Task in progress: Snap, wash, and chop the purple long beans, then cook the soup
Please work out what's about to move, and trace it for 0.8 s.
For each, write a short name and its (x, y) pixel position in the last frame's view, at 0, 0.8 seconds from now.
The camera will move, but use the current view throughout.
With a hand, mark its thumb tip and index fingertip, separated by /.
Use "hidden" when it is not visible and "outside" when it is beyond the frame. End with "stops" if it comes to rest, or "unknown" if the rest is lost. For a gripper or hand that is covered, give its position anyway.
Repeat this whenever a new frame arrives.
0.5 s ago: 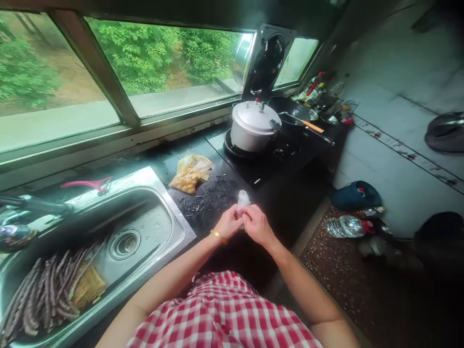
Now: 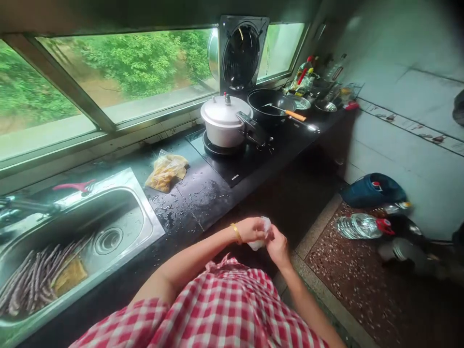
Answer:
small crumpled white plastic bag: (260, 233) (290, 207)
left hand: (261, 233)/(264, 231) (200, 173)/(199, 173)
right hand: (264, 232)/(263, 224) (294, 205)/(294, 207)

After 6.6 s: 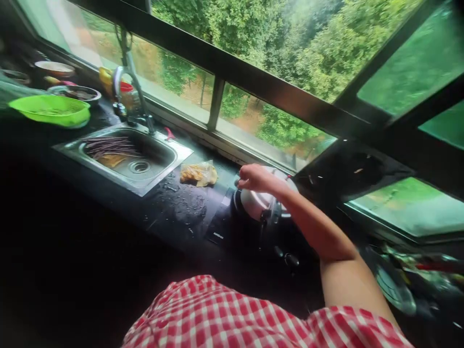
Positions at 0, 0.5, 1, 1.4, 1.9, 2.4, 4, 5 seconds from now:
bunch of purple long beans: (110, 148) (110, 148) (110, 148) (110, 148) (107, 146) (124, 154) (141, 156) (146, 153)
right hand: (239, 183)/(241, 183) (202, 210)/(199, 209) (135, 177)/(140, 178) (122, 144)/(127, 145) (123, 155)/(124, 155) (126, 151)/(126, 153) unknown

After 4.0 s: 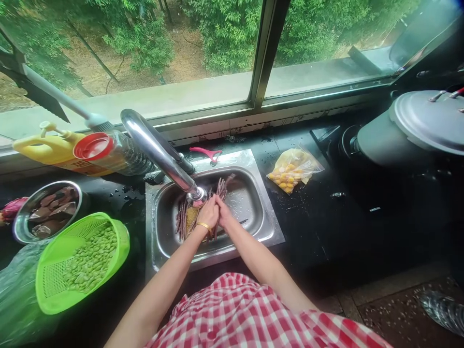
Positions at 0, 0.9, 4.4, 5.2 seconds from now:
bunch of purple long beans: (215, 201) (224, 195) (212, 197) (212, 204)
left hand: (215, 204)/(214, 195) (220, 208)/(213, 197) (214, 192)/(210, 183) (211, 199)/(208, 193)

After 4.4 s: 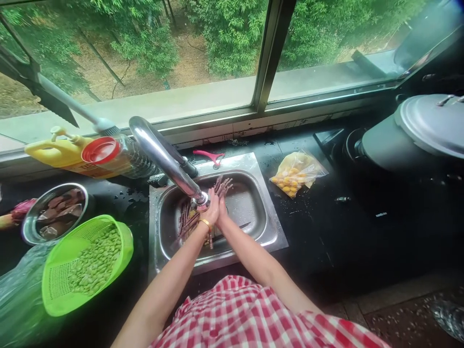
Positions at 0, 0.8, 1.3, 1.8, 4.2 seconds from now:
bunch of purple long beans: (215, 200) (215, 207) (212, 222) (226, 203) (214, 209)
left hand: (217, 195)/(213, 185) (214, 202)/(210, 195) (206, 237)/(200, 227) (221, 200)/(218, 195) (219, 206)/(217, 202)
right hand: (218, 191)/(203, 189) (214, 201)/(212, 199) (219, 209)/(214, 209) (236, 189)/(228, 188) (219, 192)/(214, 193)

